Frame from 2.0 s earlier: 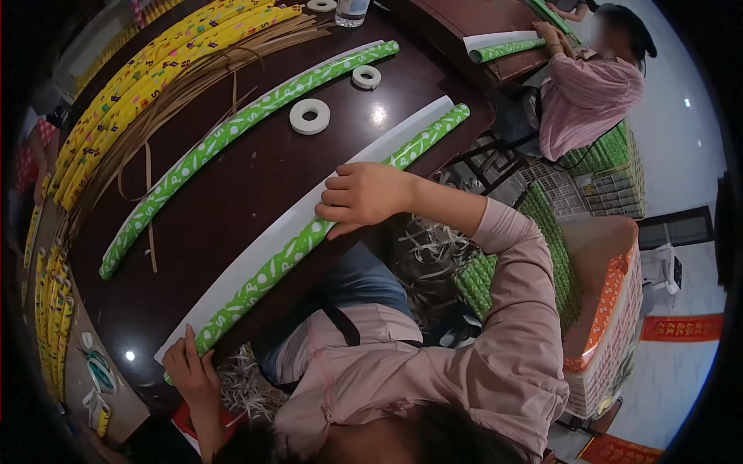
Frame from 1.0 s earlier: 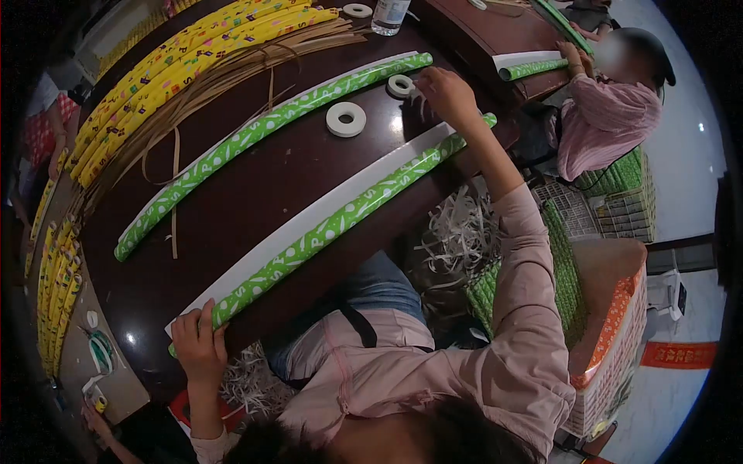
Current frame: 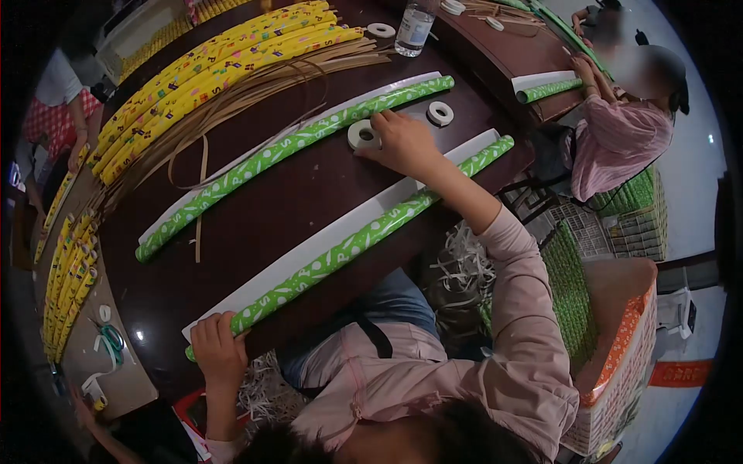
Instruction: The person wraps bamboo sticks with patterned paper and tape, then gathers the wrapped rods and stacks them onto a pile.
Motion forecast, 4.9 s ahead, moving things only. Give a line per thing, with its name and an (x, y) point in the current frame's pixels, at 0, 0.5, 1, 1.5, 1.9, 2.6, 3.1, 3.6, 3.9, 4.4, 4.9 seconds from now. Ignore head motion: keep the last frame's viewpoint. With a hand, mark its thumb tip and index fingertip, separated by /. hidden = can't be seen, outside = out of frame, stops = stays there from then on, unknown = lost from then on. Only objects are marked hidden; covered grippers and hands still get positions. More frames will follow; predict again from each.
green patterned paper roll with white flap: (353, 244) (361, 230) (359, 237) (362, 234) (328, 252) (278, 299) (277, 285) (250, 297) (242, 299) (242, 299) (247, 294)
small white tape roll: (440, 113) (440, 113) (440, 113) (440, 113) (434, 111) (302, 249) (199, 310) (199, 321) (204, 328) (209, 330) (216, 321)
left hand: (235, 335)/(229, 314) (239, 329)/(228, 313) (238, 326)/(221, 308) (243, 334)/(227, 306) (241, 335)/(232, 309) (241, 337)/(228, 318) (245, 335)/(230, 317) (213, 352)/(188, 332) (224, 344)/(208, 335) (195, 347)/(186, 349) (190, 339)/(181, 343)
right hand: (361, 153)/(377, 128) (357, 151)/(373, 122) (394, 231)/(398, 204) (393, 230)/(397, 203) (433, 146)/(426, 126) (312, 238)/(304, 235) (201, 299)/(217, 305) (214, 323)/(217, 314) (229, 341)/(220, 326) (236, 342)/(220, 326) (228, 326)/(221, 320)

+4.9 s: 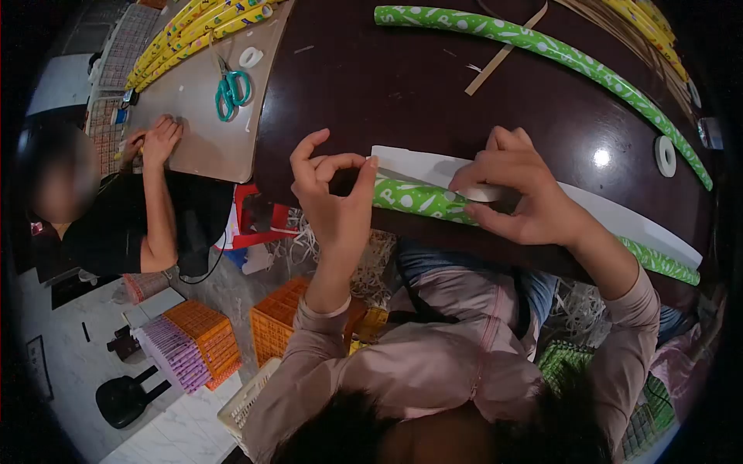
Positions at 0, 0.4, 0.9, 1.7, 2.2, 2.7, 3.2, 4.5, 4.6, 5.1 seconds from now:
green patterned paper roll with white flap: (584, 226) (581, 220) (579, 219) (577, 218) (578, 220) (577, 222) (577, 221) (564, 221) (559, 220) (570, 218)
small white tape roll: (479, 191) (493, 183) (492, 180) (491, 180) (489, 181) (490, 180) (490, 182) (505, 184) (533, 183) (646, 232)
left hand: (374, 162)/(356, 156) (371, 155)/(333, 127) (376, 151)/(346, 122) (374, 149)/(350, 126) (372, 149)/(352, 127) (377, 153)/(357, 125) (377, 153)/(358, 125) (448, 203)/(442, 167) (447, 202)/(444, 165) (437, 204)/(444, 167)
right hand: (471, 202)/(471, 189) (472, 185)/(467, 174) (466, 180)/(463, 170) (463, 178)/(465, 171) (462, 179)/(463, 171) (466, 177)/(458, 167) (466, 177)/(457, 166) (477, 177)/(472, 151) (501, 182)/(506, 155) (619, 228)/(634, 219)

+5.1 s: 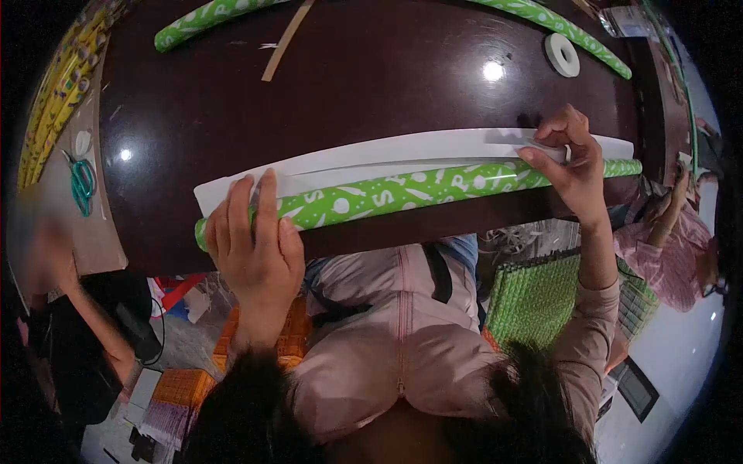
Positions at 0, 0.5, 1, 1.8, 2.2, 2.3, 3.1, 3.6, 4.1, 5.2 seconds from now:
green patterned paper roll with white flap: (434, 182) (443, 180) (441, 180) (470, 176) (462, 176) (462, 178) (467, 176) (513, 170) (525, 168) (530, 169)
small white tape roll: (558, 153) (562, 152) (556, 143) (542, 141) (537, 140) (536, 139) (534, 142) (566, 150) (614, 146) (602, 145)
left hand: (279, 220)/(270, 177) (291, 221)/(285, 182) (307, 216)/(303, 170) (311, 208)/(306, 163) (308, 208)/(304, 163) (310, 208)/(306, 163) (503, 191)/(482, 150) (512, 184)/(498, 137) (506, 182)/(500, 133) (492, 182)/(496, 132)
right hand: (520, 155)/(537, 139) (521, 150)/(531, 140) (517, 141)/(528, 133) (510, 137)/(528, 136) (507, 134)/(526, 134) (509, 134)/(528, 135) (508, 131)/(528, 134) (548, 155)/(560, 141) (590, 145)/(604, 142) (583, 138)/(599, 140)

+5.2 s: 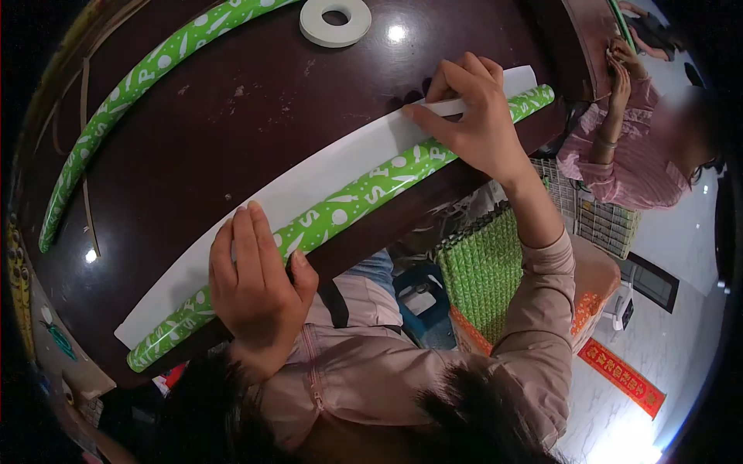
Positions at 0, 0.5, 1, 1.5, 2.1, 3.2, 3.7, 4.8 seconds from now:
green patterned paper roll with white flap: (319, 216) (291, 245) (292, 237) (314, 208) (348, 199) (363, 194) (366, 196) (355, 181)
small white tape roll: (450, 107) (393, 151) (374, 159) (395, 143) (527, 102) (529, 101) (527, 101) (513, 99)
left hand: (282, 253)/(256, 201) (226, 291)/(197, 248) (272, 245)/(237, 194) (378, 192)/(344, 141) (348, 217)/(329, 155) (340, 217)/(329, 159) (347, 216)/(332, 160) (511, 126)/(498, 113)
right hand: (415, 112)/(440, 103) (362, 150)/(385, 144) (349, 146)/(368, 134) (365, 133)/(387, 116) (508, 99)/(518, 93) (507, 97)/(522, 96) (507, 93)/(525, 96) (509, 103)/(524, 99)

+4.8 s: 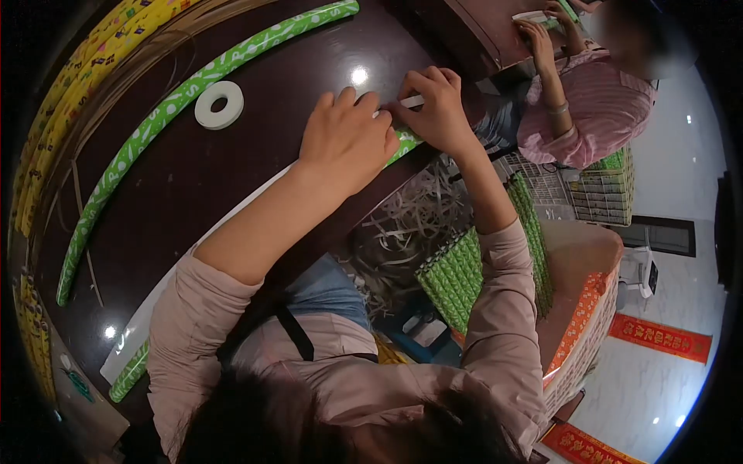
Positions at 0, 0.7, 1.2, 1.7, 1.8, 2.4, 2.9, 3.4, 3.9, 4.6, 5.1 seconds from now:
green patterned paper roll with white flap: (258, 225) (285, 228) (289, 226) (282, 229) (285, 225) (283, 226) (262, 246) (233, 265) (257, 255) (269, 238) (273, 237)
small white tape roll: (412, 102) (419, 104) (422, 96) (428, 97) stops
left hand: (385, 130)/(374, 122) (392, 127)/(386, 123) (396, 126)/(399, 118) (390, 111)/(392, 96) (390, 111)/(390, 92) (393, 110)/(394, 88) (392, 104)/(391, 86) (408, 114)/(391, 86) (395, 108)/(392, 84) (402, 109)/(395, 84) (398, 105)/(390, 75)
right hand: (391, 108)/(404, 97) (414, 107)/(422, 94) (429, 109)/(436, 89) (410, 160)/(409, 140) (412, 159)/(411, 140) (412, 115)/(413, 109) (416, 115)/(418, 108) (422, 113)/(416, 107) (419, 108)/(418, 99) (413, 112)/(415, 103) (414, 117)/(417, 113)

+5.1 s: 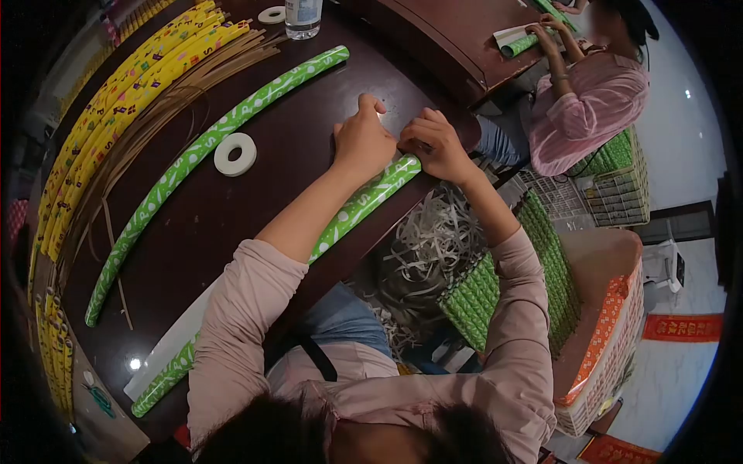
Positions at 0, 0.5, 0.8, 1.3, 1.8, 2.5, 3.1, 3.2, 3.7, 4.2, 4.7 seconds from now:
green patterned paper roll with white flap: (286, 269) (285, 270) (284, 270) (282, 276) (275, 280) (245, 308) (243, 309) (245, 292) (221, 339) (200, 353) (194, 356)
small white tape roll: (422, 127) (422, 127) (422, 127) (422, 127) (422, 127) (422, 127) (422, 127) (422, 127) (404, 76) (310, 133) (310, 133)
left hand: (390, 139)/(379, 112) (387, 137)/(376, 115) (387, 137)/(375, 114) (387, 136)/(377, 115) (389, 121)/(377, 109) (343, 162)/(328, 159) (178, 399)/(162, 384) (178, 400)/(162, 385) (188, 404)/(167, 389) (186, 387)/(168, 374) (194, 389)/(178, 378)
right hand: (407, 148)/(408, 144) (407, 146)/(410, 142) (406, 146)/(412, 142) (407, 139)/(413, 134) (413, 131)/(420, 99) (332, 260)/(330, 232) (330, 244)/(323, 212) (342, 198)/(347, 155) (390, 82)/(412, 67) (151, 336)/(145, 325) (150, 389)/(149, 384)

